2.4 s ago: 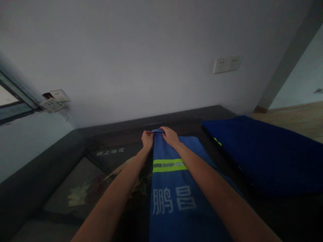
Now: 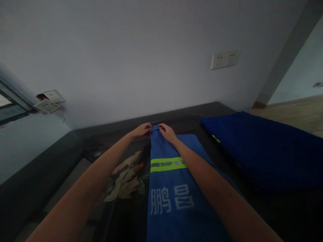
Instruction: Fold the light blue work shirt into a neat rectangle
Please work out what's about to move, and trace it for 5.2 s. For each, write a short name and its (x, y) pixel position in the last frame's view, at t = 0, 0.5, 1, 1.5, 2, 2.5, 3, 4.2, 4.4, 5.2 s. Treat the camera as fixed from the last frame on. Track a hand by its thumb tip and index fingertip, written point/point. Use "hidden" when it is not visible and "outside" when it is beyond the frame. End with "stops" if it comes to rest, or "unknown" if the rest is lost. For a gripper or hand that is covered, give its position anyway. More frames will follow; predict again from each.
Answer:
light blue work shirt: (181, 196) (181, 196) (181, 196) (181, 196) (182, 197) (182, 196) (184, 195) (197, 209) (198, 215) (201, 220)
left hand: (154, 129)/(151, 129) (152, 132)/(155, 130) (152, 138)/(155, 136) (153, 133)/(155, 132) (153, 129)/(154, 130) (160, 141)/(159, 135) (159, 138)/(161, 131) (166, 137)/(166, 128) (167, 135)/(169, 129) (176, 164)/(175, 152)
right hand: (160, 129)/(158, 127) (157, 130)/(153, 129) (156, 132)/(156, 132) (157, 124)/(156, 129) (159, 130)/(160, 131) (161, 132)/(160, 130) (168, 123)/(166, 121) (182, 151)/(178, 142) (191, 174)/(187, 161) (191, 182)/(188, 165)

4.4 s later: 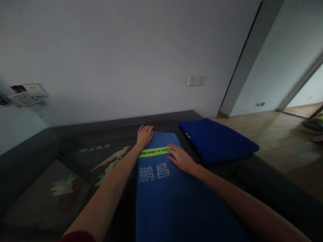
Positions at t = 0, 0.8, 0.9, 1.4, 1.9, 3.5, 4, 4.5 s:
light blue work shirt: (172, 185) (174, 188) (174, 189) (181, 202) (183, 226) outside (190, 229) (187, 219)
left hand: (152, 132)/(154, 127) (159, 153)/(158, 145) (159, 153)/(159, 145) (154, 151)/(157, 147) outside outside outside/(154, 220) outside/(160, 213)
right hand: (169, 156)/(166, 149) (168, 163)/(167, 152) (168, 162)/(167, 152) (169, 162)/(168, 152) (210, 217)/(196, 207) outside outside/(245, 234) (262, 235)/(242, 212)

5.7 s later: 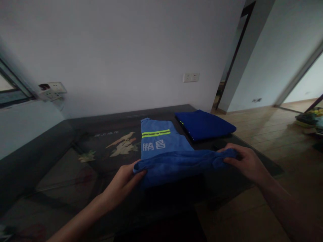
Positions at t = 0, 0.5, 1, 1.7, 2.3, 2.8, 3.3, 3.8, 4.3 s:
light blue work shirt: (172, 155) (177, 159) (187, 168) (174, 163) (173, 163) (172, 163) (171, 164) (170, 163) (171, 166)

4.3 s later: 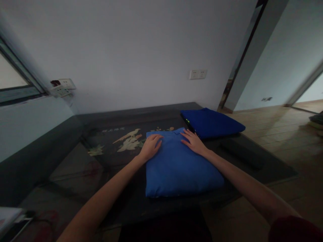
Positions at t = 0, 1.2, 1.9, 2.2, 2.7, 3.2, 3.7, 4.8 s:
left hand: (161, 141)/(164, 137) (168, 174)/(175, 169) (167, 180)/(175, 171) (147, 167)/(152, 162) (147, 198)/(148, 183) (151, 200)/(152, 183) (151, 196)/(154, 182) (148, 209)/(153, 193)
right hand: (181, 139)/(180, 132) (194, 161)/(188, 151) (193, 170)/(186, 160) (206, 165)/(200, 160) (216, 174)/(214, 167) (214, 175)/(213, 170) (210, 164)/(207, 159) (144, 140)/(145, 133)

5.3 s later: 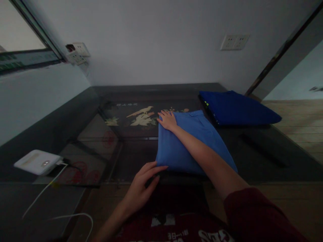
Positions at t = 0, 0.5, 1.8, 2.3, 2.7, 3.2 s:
left hand: (158, 177)/(166, 169) (158, 177)/(165, 176) (180, 157)/(183, 148) (184, 166)/(183, 148) stops
right hand: (157, 119)/(159, 113) (158, 119)/(158, 113) (158, 119)/(158, 114) (158, 116)/(159, 110) (183, 139)/(180, 125) (207, 158)/(206, 144)

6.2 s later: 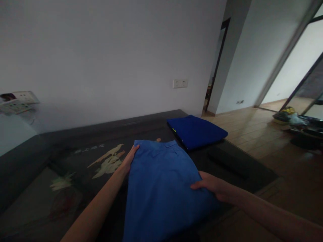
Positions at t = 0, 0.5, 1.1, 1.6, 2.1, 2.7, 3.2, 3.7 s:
light blue work shirt: (164, 185) (178, 143) (199, 121) (197, 129) stops
right hand: (191, 189)/(184, 175) (203, 142)/(191, 133) (219, 119)/(211, 115) (215, 129)/(209, 126) (213, 129)/(210, 125) (200, 117)/(199, 115) (189, 122)/(189, 119) (172, 126)/(170, 122)

